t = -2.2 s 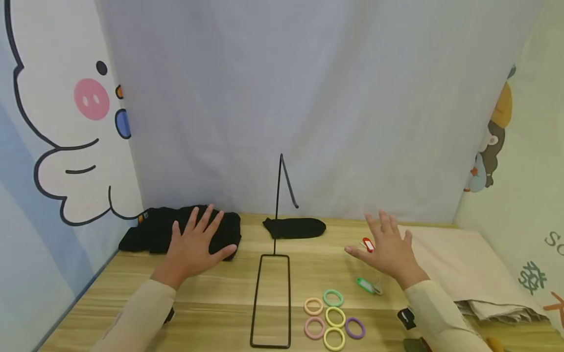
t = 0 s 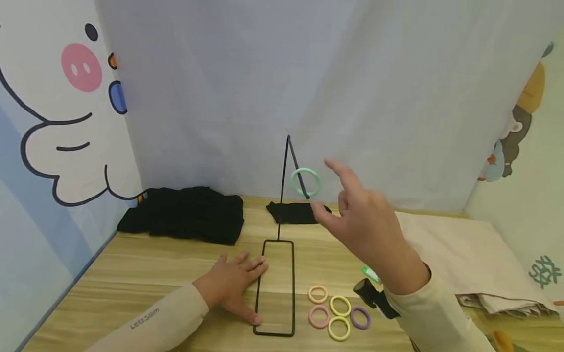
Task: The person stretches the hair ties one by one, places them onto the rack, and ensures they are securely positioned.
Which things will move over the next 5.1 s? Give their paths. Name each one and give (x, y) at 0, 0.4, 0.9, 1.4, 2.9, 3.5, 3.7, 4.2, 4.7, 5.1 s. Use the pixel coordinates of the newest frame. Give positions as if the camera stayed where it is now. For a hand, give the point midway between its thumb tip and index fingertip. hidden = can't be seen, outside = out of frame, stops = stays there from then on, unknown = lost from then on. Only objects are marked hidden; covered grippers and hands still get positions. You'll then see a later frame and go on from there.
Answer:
mint green hair tie: (306, 182) (291, 159) stops
peach hair tie: (318, 293) (318, 293) (318, 293) (316, 292) (307, 195) (295, 176) stops
right hand: (313, 187) (314, 235) (313, 287) (313, 287) (311, 196) (321, 210) (329, 224) (339, 278) (335, 300) (335, 296)

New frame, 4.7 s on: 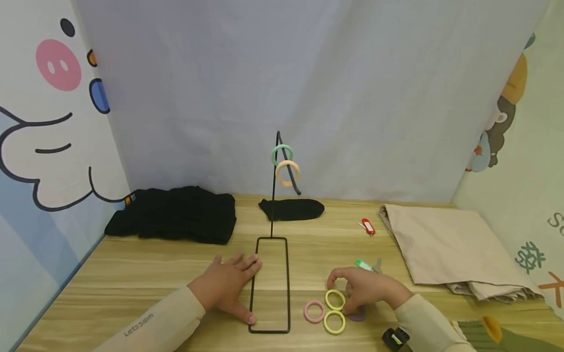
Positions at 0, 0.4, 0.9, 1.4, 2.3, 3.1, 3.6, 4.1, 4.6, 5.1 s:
yellow hair tie: (335, 300) (333, 297) (320, 276) (310, 249) (288, 175) stops
pink hair tie: (315, 311) (315, 311) (315, 311) (315, 311) (315, 311) (315, 311) (314, 310) (310, 306) (300, 276) (303, 217)
right hand: (330, 295) (329, 291) (315, 273) (309, 243) (299, 208) (302, 285) (308, 307) (307, 300) (298, 272) (303, 218)

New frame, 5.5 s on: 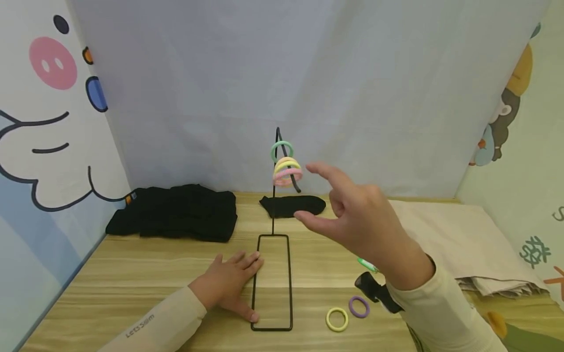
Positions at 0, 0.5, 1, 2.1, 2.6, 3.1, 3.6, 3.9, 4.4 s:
purple hair tie: (359, 307) (359, 307) (359, 307) (355, 300) (333, 287) (322, 261) (297, 193) (288, 179) (288, 179)
right hand: (299, 193) (315, 228) (340, 268) (348, 293) (328, 281) (319, 256) (298, 198) (298, 198) (308, 227)

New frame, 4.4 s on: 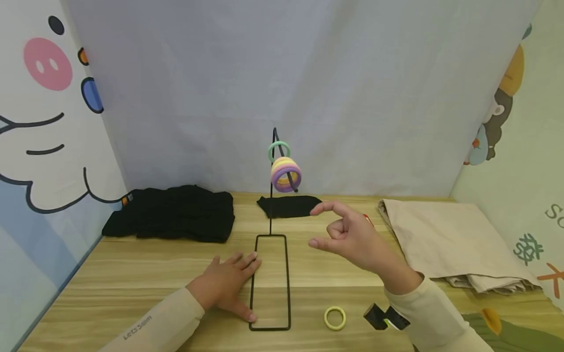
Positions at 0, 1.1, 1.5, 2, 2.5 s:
yellow hair tie: (335, 318) (335, 318) (331, 315) (320, 284) (316, 263)
right hand: (305, 227) (329, 312) (325, 310) (314, 282) (309, 262)

